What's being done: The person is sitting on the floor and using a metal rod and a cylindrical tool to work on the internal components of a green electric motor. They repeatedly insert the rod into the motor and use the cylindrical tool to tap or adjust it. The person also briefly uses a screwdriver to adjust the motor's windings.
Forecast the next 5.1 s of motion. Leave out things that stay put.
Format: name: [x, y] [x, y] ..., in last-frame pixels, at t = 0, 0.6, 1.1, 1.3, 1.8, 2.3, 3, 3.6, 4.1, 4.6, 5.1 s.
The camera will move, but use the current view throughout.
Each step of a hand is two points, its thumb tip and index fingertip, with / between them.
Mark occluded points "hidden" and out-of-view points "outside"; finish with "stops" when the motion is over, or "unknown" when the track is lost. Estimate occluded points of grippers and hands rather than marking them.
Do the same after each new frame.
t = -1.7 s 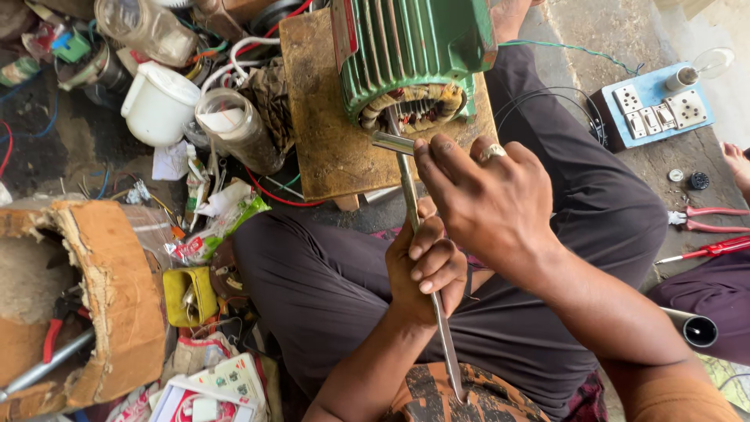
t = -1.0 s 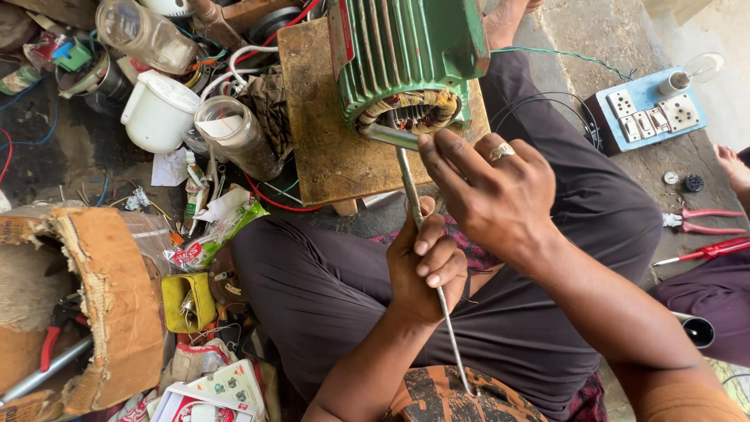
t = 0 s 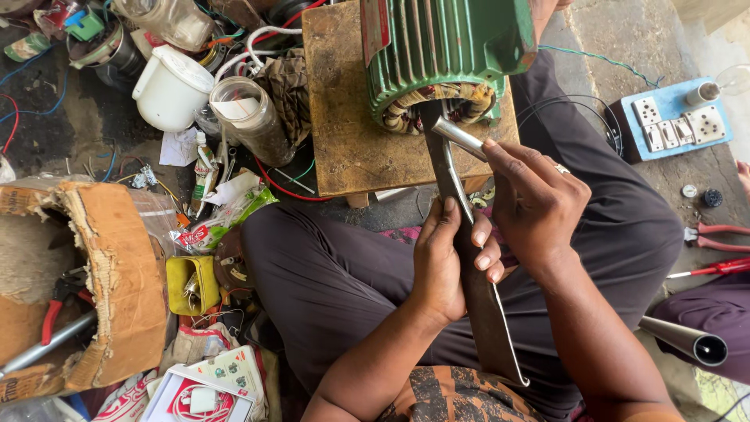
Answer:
short steel cylindrical rod: [471, 144] [473, 145] [487, 142] [474, 141] [500, 144] [475, 143] [547, 124] [519, 125] [489, 134] [472, 146] [478, 158]
left hand: [447, 199]/[463, 210] [448, 197]/[465, 210] [445, 193]/[459, 206] [448, 191]/[463, 206] [449, 190]/[465, 204] [446, 189]/[464, 202] [445, 185]/[461, 199] [450, 191]/[463, 204] [447, 198]/[463, 211] [449, 210]/[465, 224] [450, 214]/[465, 228]
right hand: [499, 165]/[488, 145] [498, 162]/[489, 145] [514, 162]/[510, 143] [501, 158]/[493, 143] [527, 164]/[523, 151] [505, 169]/[488, 144] [557, 146]/[565, 122] [536, 145]/[538, 120] [516, 161]/[505, 136] [499, 171]/[488, 149] [499, 173]/[493, 152]

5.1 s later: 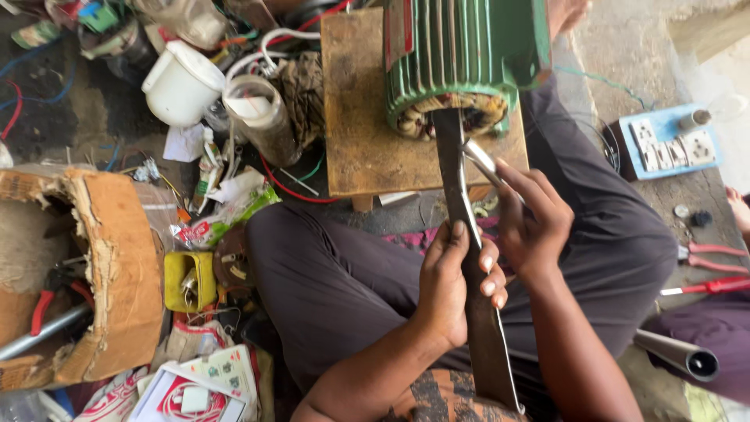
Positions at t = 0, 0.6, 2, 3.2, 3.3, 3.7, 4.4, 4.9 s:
long flat metal bar: [471, 258] [437, 259] [439, 267] [478, 257] [477, 256] [478, 252] [463, 247] [476, 241]
short steel cylindrical rod: [487, 165] [446, 168] [434, 146] [503, 158] [498, 160] [498, 160] [489, 137] [505, 138]
left hand: [458, 219]/[473, 233] [431, 232]/[444, 227] [435, 225]/[446, 220] [462, 215]/[483, 228] [460, 211]/[477, 226] [462, 202]/[478, 216] [448, 197]/[462, 207] [459, 193]/[472, 206]
right hand: [507, 181]/[503, 160] [478, 203]/[466, 170] [469, 196]/[458, 144] [532, 176]/[524, 161] [524, 181]/[519, 159] [518, 178]/[515, 162] [530, 161]/[515, 144] [534, 159]/[526, 150]

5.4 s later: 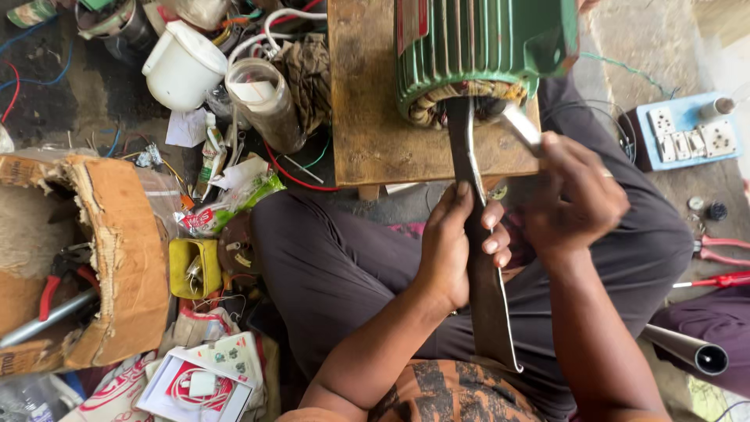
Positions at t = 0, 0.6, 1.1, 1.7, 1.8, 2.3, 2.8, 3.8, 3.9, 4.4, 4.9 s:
short steel cylindrical rod: [529, 134] [494, 138] [585, 139] [556, 139] [492, 138] [506, 137] [580, 133] [494, 157] [494, 156] [509, 147] [549, 136]
left hand: [463, 186]/[475, 200] [463, 184]/[478, 197] [465, 188]/[476, 205] [465, 186]/[478, 202] [464, 189]/[477, 202] [467, 197]/[480, 211] [465, 193]/[482, 209] [475, 200]/[493, 207] [475, 199]/[494, 205] [475, 196]/[489, 211] [464, 184]/[475, 198]
right hand: [553, 154]/[549, 142] [523, 160]/[505, 135] [587, 165]/[610, 135] [547, 151]/[536, 153] [518, 167]/[505, 136] [527, 165]/[520, 130] [574, 155]/[590, 133] [506, 176]/[508, 144] [504, 175]/[507, 144] [520, 171]/[517, 146] [554, 159]/[570, 124]

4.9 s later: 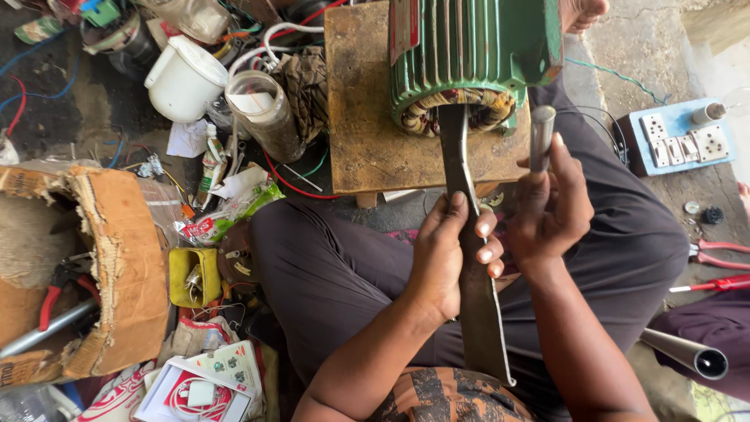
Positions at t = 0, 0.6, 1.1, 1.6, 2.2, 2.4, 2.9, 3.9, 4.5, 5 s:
long flat metal bar: [470, 244] [465, 247] [476, 245] [489, 240] [478, 242] [474, 245] [474, 245] [481, 242] [478, 242] [471, 248]
short steel cylindrical rod: [540, 147] [482, 137] [545, 136] [538, 139] [500, 144] [526, 146] [542, 132] [561, 146] [490, 148] [495, 144]
left hand: [458, 193]/[469, 207] [452, 196]/[468, 208] [460, 189]/[476, 203] [471, 191]/[487, 205] [463, 188]/[479, 203] [460, 192]/[472, 203] [459, 192]/[472, 208] [462, 192]/[480, 207] [465, 190]/[477, 206] [457, 195]/[471, 210]
right hand: [546, 168]/[560, 135] [513, 158]/[501, 137] [556, 153]/[559, 138] [552, 154]/[553, 135] [526, 172]/[517, 152] [542, 162]/[541, 142] [561, 153]/[555, 148] [575, 148]/[589, 131] [516, 167]/[509, 142] [525, 169]/[515, 140]

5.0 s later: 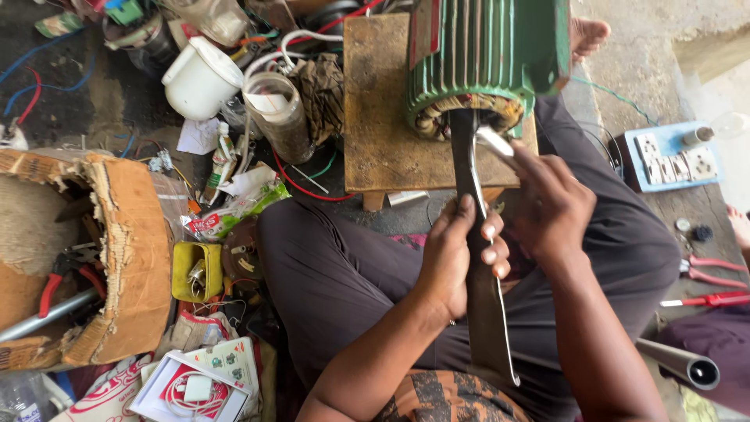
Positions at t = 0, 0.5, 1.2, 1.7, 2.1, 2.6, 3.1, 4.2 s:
long flat metal bar: [477, 246] [473, 244] [488, 256] [483, 253] [482, 256] [447, 259] stops
short steel cylindrical rod: [502, 148] [562, 142] [522, 181] [495, 165] [494, 160] [473, 162] [466, 178] [468, 175]
left hand: [465, 195]/[477, 210] [462, 192]/[475, 204] [481, 230]/[492, 235] [472, 218]/[484, 233] [471, 215]/[489, 230] [441, 213]/[452, 218] [442, 218]/[453, 220] [445, 220]/[455, 222]
right hand: [530, 172]/[521, 144] [572, 161]/[578, 142] [534, 196]/[541, 161] [529, 190]/[522, 171] [512, 185]/[508, 157] [506, 187]/[496, 161] [496, 208]/[492, 177] [498, 205]/[493, 171]

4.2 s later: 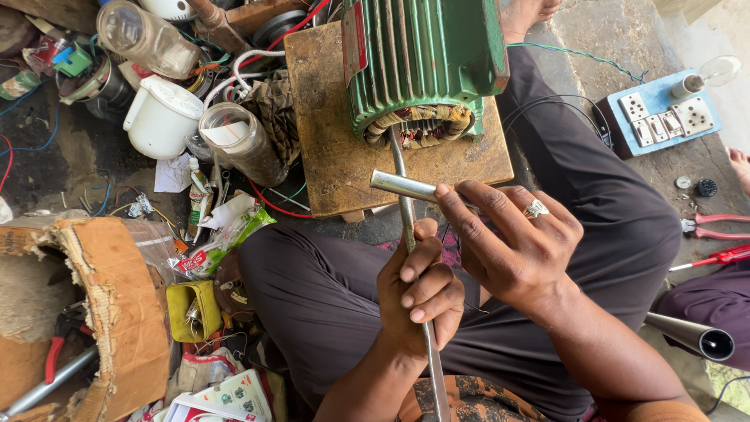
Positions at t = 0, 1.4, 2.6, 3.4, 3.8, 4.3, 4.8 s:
long flat metal bar: [418, 272] [426, 273] [446, 261] [447, 264] [445, 266] [426, 270] [439, 264]
short steel cylindrical rod: [417, 190] [415, 174] [495, 150] [461, 142] [456, 159] [422, 166] [437, 155]
left hand: [412, 232]/[418, 236] [417, 233]/[431, 230] [427, 209]/[445, 223] [426, 208]/[446, 218] [425, 222]/[442, 240] [418, 230]/[426, 233] [419, 224]/[433, 231]
right hand: [455, 214]/[439, 184] [454, 208]/[434, 167] [514, 172]/[514, 156] [492, 163]/[476, 147] [496, 173]/[475, 159] [464, 195]/[444, 163] [483, 173]/[464, 156]

